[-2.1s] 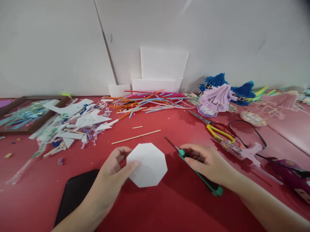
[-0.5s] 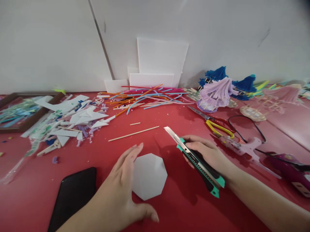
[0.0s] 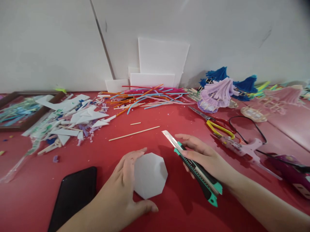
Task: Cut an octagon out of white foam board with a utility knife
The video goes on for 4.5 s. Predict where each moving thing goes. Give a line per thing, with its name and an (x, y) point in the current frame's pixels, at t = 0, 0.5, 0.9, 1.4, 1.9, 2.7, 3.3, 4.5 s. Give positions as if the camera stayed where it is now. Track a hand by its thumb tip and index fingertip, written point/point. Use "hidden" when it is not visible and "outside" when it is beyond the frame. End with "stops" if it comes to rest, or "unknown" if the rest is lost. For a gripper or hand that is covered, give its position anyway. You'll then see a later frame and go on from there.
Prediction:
green and black utility knife: (196, 169) (189, 185) (188, 186) (189, 186) (188, 187) (188, 187) (187, 188) (187, 192)
left hand: (152, 202)/(145, 153) (159, 199)/(158, 166) (155, 191)/(158, 163) (157, 189)/(143, 156) (149, 175)/(157, 162) (151, 180)/(162, 166) (158, 185)/(162, 168) (148, 188)/(159, 164)
right hand: (180, 151)/(175, 138) (180, 178)/(162, 159) (181, 181)/(160, 160) (179, 181)/(160, 161) (179, 182)/(160, 161) (178, 181)/(160, 160) (177, 179)/(157, 159) (180, 187)/(160, 164)

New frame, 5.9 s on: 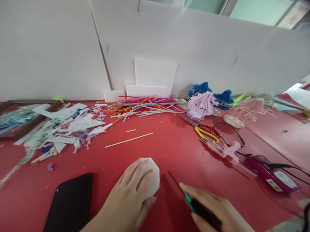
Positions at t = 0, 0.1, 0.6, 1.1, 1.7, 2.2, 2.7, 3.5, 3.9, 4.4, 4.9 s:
white foam board octagon: (144, 178) (144, 181) (145, 176) (151, 179) (151, 180) (151, 181) (151, 182) (151, 187) (147, 189) stops
green and black utility knife: (203, 214) (202, 190) (189, 157) (188, 155) stops
long white foam strip: hidden hidden hidden (164, 172) (163, 174) (164, 173) (164, 176) (163, 176) (160, 179) stops
left hand: (150, 193)/(155, 170) (146, 195)/(156, 171) (148, 188)/(144, 157) (145, 190)/(148, 161) (139, 194)/(153, 162) (140, 197)/(152, 159) (137, 201)/(153, 160) (152, 209)/(155, 162) (159, 212)/(155, 164) (155, 209)/(154, 164) (156, 210)/(155, 166)
right hand: (195, 202)/(180, 177) (193, 185)/(180, 165) (162, 155)/(159, 146) (159, 170)/(158, 165) (160, 174)/(159, 168) (162, 182)/(163, 174) (159, 169)/(164, 181) (157, 169)/(159, 180) (154, 169)/(148, 183) (153, 172)/(152, 183) (156, 172)/(152, 186)

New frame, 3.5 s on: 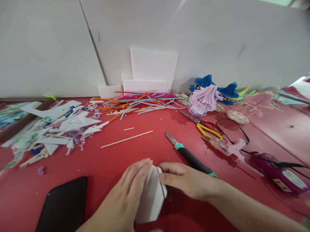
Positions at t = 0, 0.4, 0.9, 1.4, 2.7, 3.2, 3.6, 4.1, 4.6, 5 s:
white foam board octagon: (149, 194) (145, 195) (144, 196) (145, 196) (145, 201) (137, 198) (136, 195) (146, 195) (145, 195) (141, 194)
green and black utility knife: (191, 158) (191, 158) (191, 158) (191, 158) hidden hidden hidden (189, 158) (192, 191) (186, 203)
long white foam strip: (163, 182) (159, 185) (159, 185) (160, 186) (165, 193) (154, 150) hidden hidden hidden hidden
left hand: (151, 216)/(153, 166) (159, 219)/(153, 168) (154, 215)/(153, 167) (155, 216)/(154, 170) (151, 218)/(154, 169) outside/(151, 166) (160, 225)/(142, 169) (149, 219)/(153, 183) (153, 222)/(157, 183) (142, 214)/(158, 181)
right hand: (156, 175)/(158, 185) (152, 175)/(146, 188) (151, 179)/(151, 188) (154, 178)/(150, 192) (157, 180)/(160, 182) (151, 138)/(154, 143) (67, 108)/(72, 107) (168, 149)/(169, 133) (180, 172)/(167, 160) (176, 187)/(158, 170)

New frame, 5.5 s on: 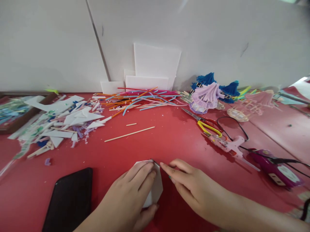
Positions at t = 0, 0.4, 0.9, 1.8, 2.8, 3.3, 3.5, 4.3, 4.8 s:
white foam board octagon: (146, 184) (146, 184) (146, 184) (146, 183) (145, 182) (143, 176) (143, 178) (142, 179) (142, 180)
green and black utility knife: (186, 195) (186, 194) (186, 195) (181, 192) (199, 207) (195, 194) (194, 184) (183, 194) (183, 195)
small white foam sliver: hidden hidden hidden hidden (159, 160) (160, 158) (163, 150) stops
left hand: (148, 199)/(158, 172) (148, 199)/(157, 172) (148, 203)/(158, 173) (144, 204)/(158, 172) (151, 207)/(150, 167) (155, 200)/(152, 166) (152, 196)/(155, 171) (147, 187)/(155, 170) (148, 188)/(155, 171)
right hand: (176, 179)/(159, 166) (176, 179)/(158, 165) (177, 180)/(158, 166) (175, 181)/(154, 165) (196, 195)/(173, 175) (186, 181)/(169, 167) (184, 172)/(169, 158) (173, 182)/(156, 168) (174, 180)/(155, 167)

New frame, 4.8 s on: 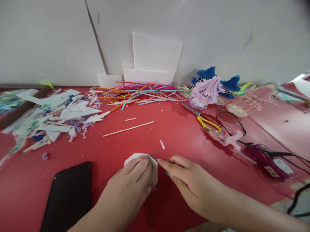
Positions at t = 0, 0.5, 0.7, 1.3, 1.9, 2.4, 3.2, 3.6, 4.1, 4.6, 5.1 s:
green and black utility knife: (182, 187) (181, 183) (182, 185) (181, 188) (201, 202) (188, 170) (191, 149) stops
small white foam sliver: hidden hidden hidden hidden (165, 170) (151, 159) (135, 150) (135, 149) hidden hidden hidden
left hand: (147, 181)/(154, 165) (144, 180)/(154, 165) (145, 180)/(154, 165) (147, 179)/(154, 163) (156, 184)/(154, 166) (141, 158)/(138, 141) (135, 146)/(134, 144) (133, 148)/(136, 144) (135, 149)/(141, 148) (143, 157)/(148, 153) (141, 156)/(143, 150)
right hand: (173, 173)/(154, 161) (173, 173)/(154, 159) (172, 173)/(153, 160) (172, 176)/(153, 161) (193, 190)/(171, 175) (178, 174)/(166, 166) (181, 142)/(174, 137) (156, 141)/(156, 146) (141, 159)/(137, 165) (142, 162)/(136, 164) (146, 163)/(137, 166)

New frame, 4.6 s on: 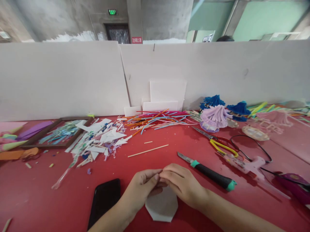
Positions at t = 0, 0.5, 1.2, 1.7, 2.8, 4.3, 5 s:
white foam board octagon: (161, 202) (161, 202) (161, 202) (161, 202) (155, 167) (158, 166) (157, 185)
left hand: (165, 174)/(167, 173) (163, 174)/(163, 170) (121, 144)/(119, 140) (123, 148)/(125, 139) (150, 165)/(145, 148) (154, 179)/(146, 149) (147, 188)/(154, 161)
right hand: (163, 179)/(158, 181) (167, 181)/(160, 182) (170, 176)/(163, 172) (173, 168)/(167, 166) (170, 170)/(168, 166) (169, 161)/(172, 172) (173, 160)/(178, 170)

